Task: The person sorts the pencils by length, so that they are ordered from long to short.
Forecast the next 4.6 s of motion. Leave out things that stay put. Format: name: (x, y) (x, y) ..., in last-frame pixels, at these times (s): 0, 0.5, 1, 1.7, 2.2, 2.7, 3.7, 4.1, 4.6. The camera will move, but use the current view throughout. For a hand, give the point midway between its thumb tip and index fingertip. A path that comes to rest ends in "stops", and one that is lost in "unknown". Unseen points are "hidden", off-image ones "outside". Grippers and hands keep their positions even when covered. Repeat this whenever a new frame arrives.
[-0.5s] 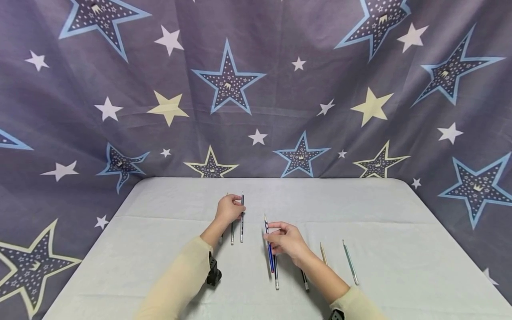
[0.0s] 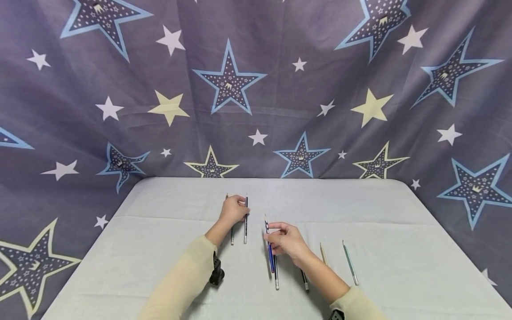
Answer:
blue pencil: (270, 245) (271, 246) (271, 241) (271, 233) (271, 230) (268, 225) (263, 220) stops
right hand: (261, 231) (262, 232) (262, 228) (263, 222) (263, 217) (260, 213) (256, 208) stops

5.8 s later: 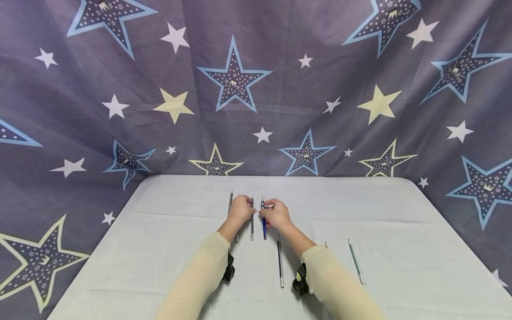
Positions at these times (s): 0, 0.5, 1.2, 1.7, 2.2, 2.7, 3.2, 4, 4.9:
left hand: (248, 206) (248, 206) (248, 206) (249, 206) (248, 206) (248, 206) (251, 205) (256, 206) (264, 218)
right hand: (256, 207) (256, 208) (256, 208) (257, 208) (257, 208) (256, 208) (262, 203) (272, 205) (284, 218)

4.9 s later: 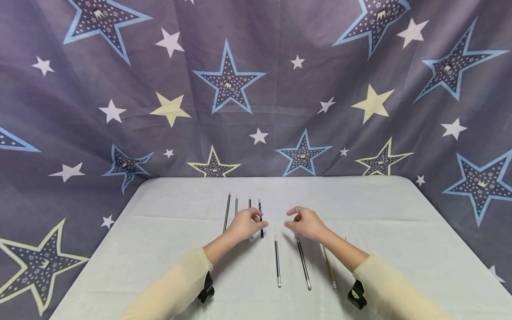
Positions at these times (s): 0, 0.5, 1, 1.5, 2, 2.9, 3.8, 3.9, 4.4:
black and silver striped pencil: (278, 261) (278, 261) (278, 261) (278, 261) (277, 261) (268, 260) (265, 258) (265, 257) (269, 253)
black pencil with eraser: (304, 263) (304, 263) (304, 263) (304, 263) (304, 264) (305, 262) (304, 256) (305, 255) (302, 251)
left hand: (260, 219) (265, 229) (269, 242) (270, 248) (273, 247) (268, 246) (265, 243) (265, 243) (267, 237)
right hand: (281, 218) (287, 229) (291, 240) (294, 245) (292, 246) (292, 248) (292, 241) (292, 239) (290, 235)

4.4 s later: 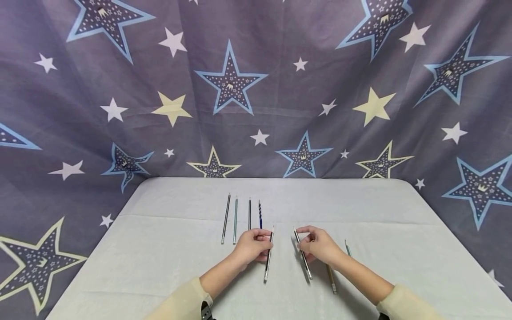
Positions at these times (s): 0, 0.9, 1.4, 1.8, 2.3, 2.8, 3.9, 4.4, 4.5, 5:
black and silver striped pencil: (269, 255) (274, 248) (272, 238) (272, 235) (271, 230) (270, 227) (273, 221) stops
left hand: (268, 239) (270, 230) (268, 223) (268, 220) (266, 217) (265, 214) stops

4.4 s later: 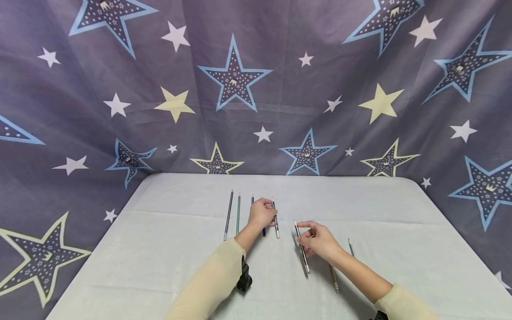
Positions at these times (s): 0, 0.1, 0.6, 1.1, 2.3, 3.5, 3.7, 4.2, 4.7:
black pencil with eraser: (302, 247) (302, 247) (302, 245) (301, 237) (289, 223) (286, 220) stops
right hand: (291, 231) (292, 231) (292, 229) (292, 222) (282, 208) (278, 208) stops

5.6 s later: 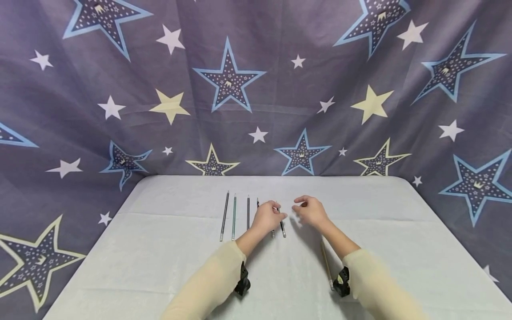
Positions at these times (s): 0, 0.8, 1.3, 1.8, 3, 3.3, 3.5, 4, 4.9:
yellow pencil: (326, 263) (326, 263) (326, 263) (326, 264) (321, 262) (320, 262) (320, 261) (317, 260) (316, 259)
green pencil: (344, 249) (344, 249) (344, 249) (351, 260) (351, 260) (351, 258) (351, 257) (352, 253) (347, 248)
left hand: (278, 210) (302, 233) (314, 248) (319, 253) (317, 251) (318, 251) (317, 251) (314, 249) (311, 247)
right hand: (289, 204) (312, 217) (328, 230) (339, 240) (338, 247) (339, 247) (339, 246) (341, 244) (337, 239)

